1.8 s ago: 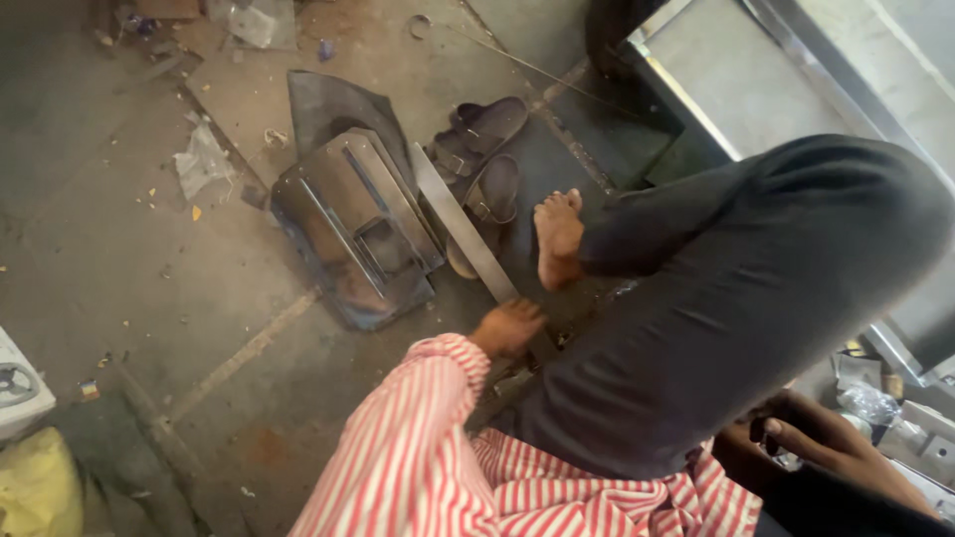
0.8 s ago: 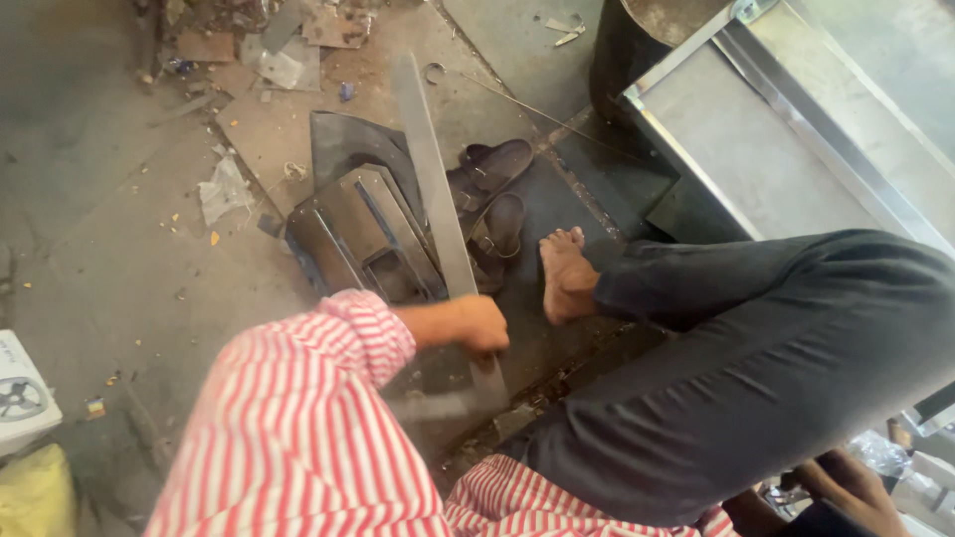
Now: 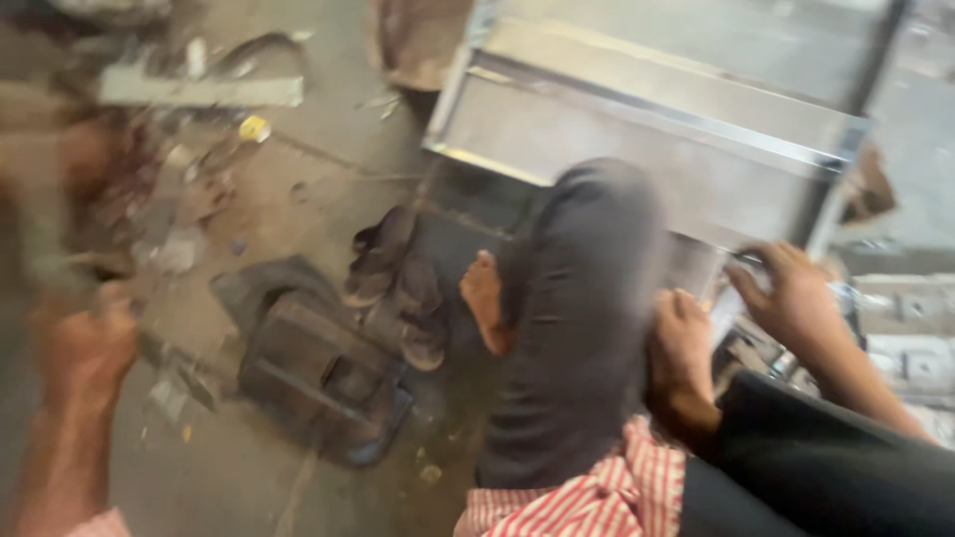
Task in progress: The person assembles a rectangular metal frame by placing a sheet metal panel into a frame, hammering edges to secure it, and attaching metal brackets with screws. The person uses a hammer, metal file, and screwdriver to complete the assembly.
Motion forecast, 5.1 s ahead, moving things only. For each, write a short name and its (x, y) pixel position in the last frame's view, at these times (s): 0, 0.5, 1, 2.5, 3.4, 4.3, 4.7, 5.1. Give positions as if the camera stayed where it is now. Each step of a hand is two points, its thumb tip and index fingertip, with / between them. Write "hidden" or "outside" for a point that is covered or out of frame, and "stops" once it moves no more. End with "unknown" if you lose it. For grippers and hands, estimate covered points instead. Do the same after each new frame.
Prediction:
steel L-shaped try square: (48, 224) hidden (550, 140) (529, 125) (612, 130) (712, 138) (526, 135) (483, 125)
left hand: (114, 296)/(108, 287) outside (715, 165)/(674, 146) (661, 160)/(632, 131) (591, 167)/(565, 141) (599, 157)/(569, 132) (604, 172)/(585, 147) (606, 170)/(591, 145)
right hand: (730, 269)/(743, 250) (708, 234)/(733, 230) (712, 236)/(735, 229) (734, 228)/(765, 230) (919, 318)/(928, 325) (675, 349)/(677, 363) (725, 353)/(723, 356) (794, 229)/(794, 227)

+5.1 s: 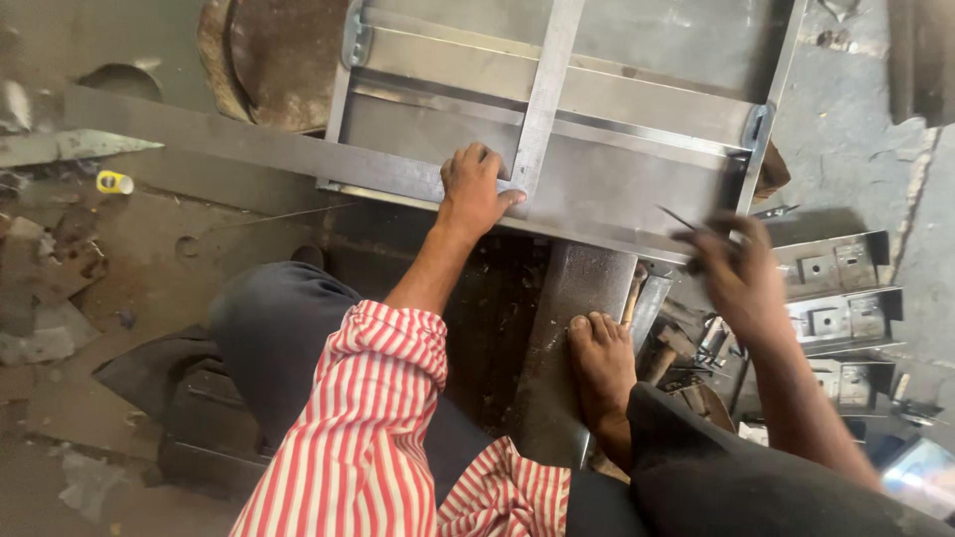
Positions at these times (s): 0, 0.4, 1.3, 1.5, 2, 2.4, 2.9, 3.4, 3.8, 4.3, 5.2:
steel L-shaped try square: (380, 172) (382, 169) (390, 174) (389, 172) (386, 180) (194, 250) (136, 318) (252, 386) (324, 428) hidden hidden
thin metal scriber: (683, 222) (554, 122) (546, 217) (569, 109) (584, 216) (581, 214) (591, 191) (608, 212) (612, 221) (615, 219) hidden
round rusty metal drum: (276, 57) (276, 57) (276, 57) (276, 57) (276, 57) (276, 57) (276, 57) (276, 57) (266, 59) (292, 74) (317, 88)
left hand: (521, 197)/(503, 174) (523, 196)/(504, 171) (531, 195)/(511, 170) (533, 194)/(514, 171) (524, 169)/(492, 173) (171, 151)/(184, 175) (201, 296)/(226, 312) (255, 116)/(222, 123) (276, 146)/(264, 126) (276, 143)/(279, 133) (341, 140)/(291, 121)
right hand: (700, 247)/(702, 242) (553, 151)/(565, 153) (556, 206)/(563, 211) (565, 137)/(570, 152) (582, 256)/(583, 233) (577, 256)/(583, 238) (591, 234)/(595, 223) (596, 252)/(605, 240) (602, 261)/(610, 248) (601, 255)/(605, 240) (659, 352)/(672, 334)

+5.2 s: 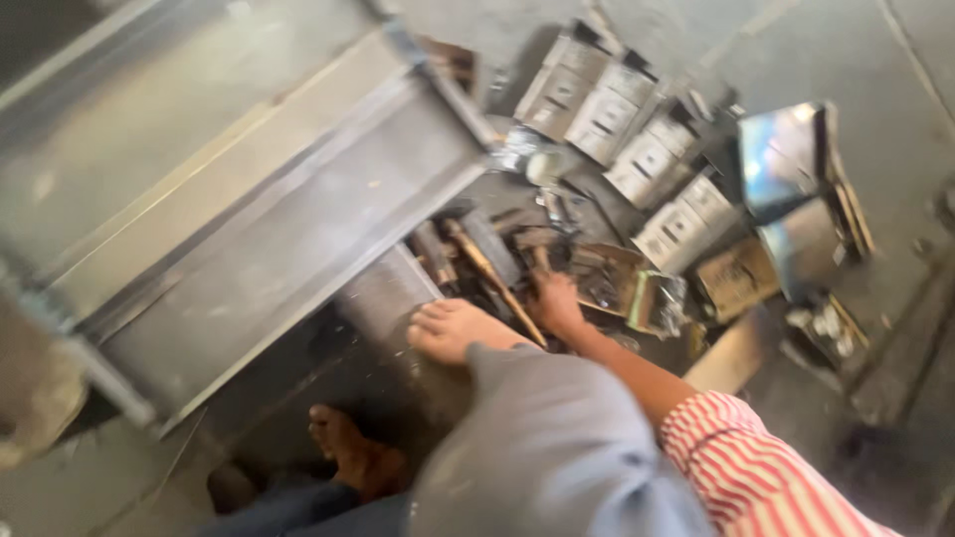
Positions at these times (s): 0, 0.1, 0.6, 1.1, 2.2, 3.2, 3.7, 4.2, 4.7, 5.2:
round rusty metal drum: (33, 380) (56, 364) (29, 361) stops
metal lock bracket plate: (683, 224) (683, 224) (710, 231) (727, 224) (275, 247) (283, 235) (283, 229) (308, 218) (309, 190) (302, 192)
left hand: (105, 394)/(46, 420) (126, 378)/(62, 394) (180, 352)/(138, 336) (223, 295)/(208, 276) (256, 324)/(239, 319) (318, 276)/(270, 234) (319, 273)/(274, 228) (330, 267)/(296, 225) (328, 242)/(296, 201) (325, 247)/(291, 204)
right hand: (534, 296)/(531, 274) (545, 317)/(534, 296) (655, 241)/(665, 248) (636, 241)/(640, 246) (371, 232)/(364, 226) (371, 225)/(365, 217) (382, 222)/(373, 216) (450, 228)/(447, 216) (562, 182)/(566, 171) (559, 167)/(558, 163)

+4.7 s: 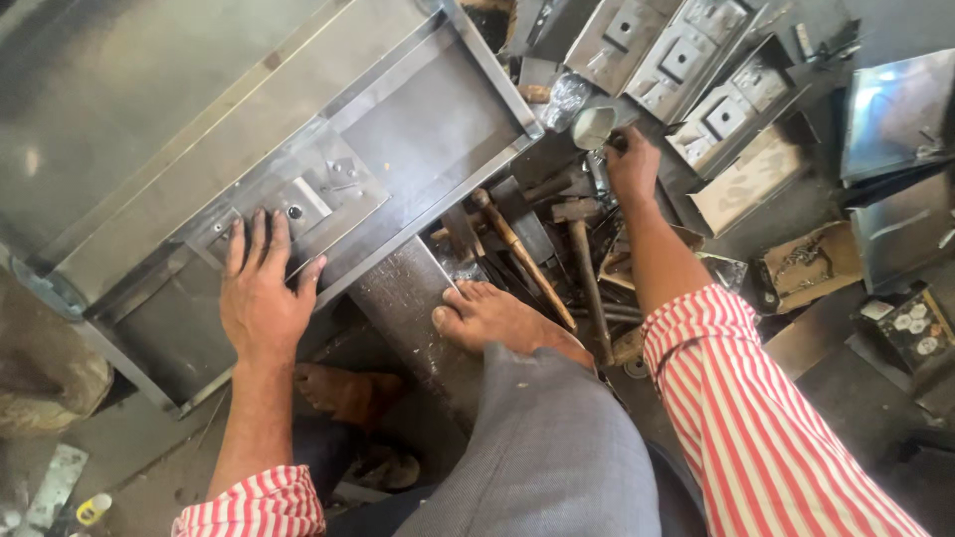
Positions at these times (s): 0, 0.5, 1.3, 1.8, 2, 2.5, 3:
metal lock bracket plate: (288, 206) (282, 208) (274, 243) stops
small thin marking stick: hidden (605, 125) (661, 120) (275, 222) (267, 243) (278, 241) (277, 238)
left hand: (321, 259)/(278, 213) (317, 264)/(272, 218) (320, 287)/(267, 240) (320, 278)/(269, 231) stops
right hand: (608, 145)/(614, 131) (605, 127)/(604, 123) (667, 101)/(671, 90) (290, 212)/(278, 207) (275, 236)/(266, 233) (289, 238)/(280, 230) (287, 234)/(275, 229)

